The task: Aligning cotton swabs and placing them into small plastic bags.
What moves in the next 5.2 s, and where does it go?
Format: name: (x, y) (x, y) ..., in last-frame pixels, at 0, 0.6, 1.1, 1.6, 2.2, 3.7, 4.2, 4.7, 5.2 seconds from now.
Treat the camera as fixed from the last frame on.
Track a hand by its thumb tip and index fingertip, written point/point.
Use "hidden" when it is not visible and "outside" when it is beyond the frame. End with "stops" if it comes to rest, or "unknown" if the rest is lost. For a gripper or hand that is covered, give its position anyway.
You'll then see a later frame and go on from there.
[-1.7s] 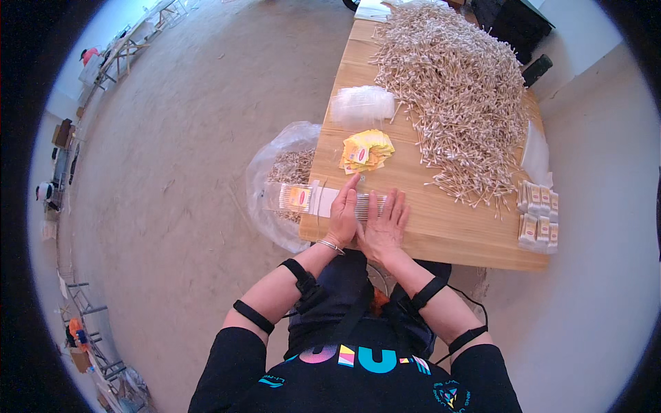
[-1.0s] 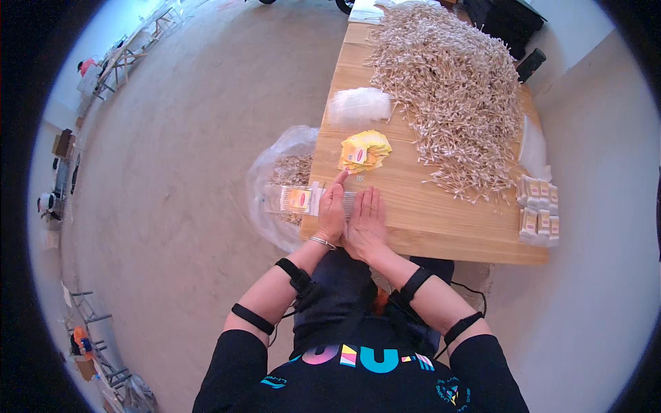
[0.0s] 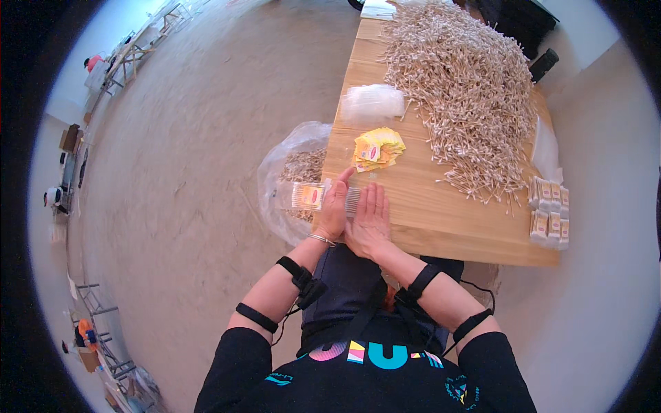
first bunch of cotton swabs: (353, 200) (345, 199) (341, 199) (336, 198) (333, 198) hidden hidden hidden hidden
second bunch of cotton swabs: hidden hidden hidden hidden hidden hidden (431, 172) (417, 183) (419, 186)
left hand: (342, 180)/(351, 170) (334, 181)/(343, 171) (319, 184)/(316, 166) (306, 179)/(309, 185) (307, 179)/(312, 189) (302, 178)/(299, 169) (399, 217)/(408, 194) (394, 204)/(399, 191) (396, 201)/(397, 193)
right hand: (346, 220)/(367, 188) (336, 223)/(356, 190) (337, 225)/(356, 190) (331, 224)/(350, 188) (322, 225)/(340, 188) (404, 166)/(421, 142) (428, 192)/(437, 175) (442, 181)/(449, 161) (435, 195)/(440, 174)

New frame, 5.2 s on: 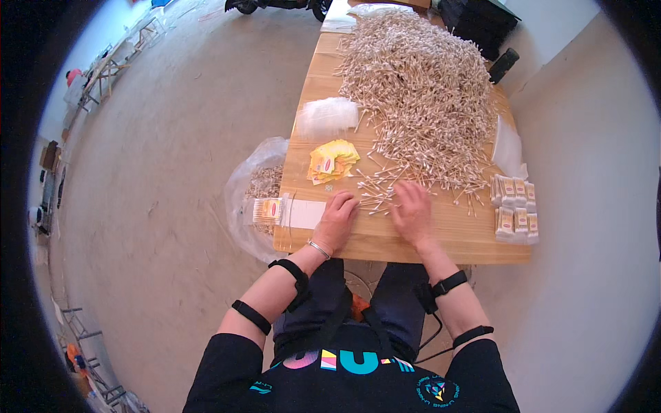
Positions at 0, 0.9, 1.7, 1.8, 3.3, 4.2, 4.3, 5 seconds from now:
second bunch of cotton swabs: (378, 194) (373, 205) (364, 208) (364, 208) (372, 212) (373, 213) (373, 213) (358, 211)
left hand: (356, 211)/(357, 202) (360, 218)/(363, 213) (367, 219)/(360, 192) (367, 219)/(361, 193) (366, 221)/(363, 199) (363, 222)/(365, 208) (362, 221)/(366, 208) (346, 203)/(349, 187)
right hand: (395, 202)/(399, 181) (384, 203)/(383, 200) (374, 203)/(369, 196) (375, 201)/(371, 193) (395, 203)/(390, 194) (398, 207)/(397, 204) (401, 202)/(400, 201) (372, 200)/(377, 182)

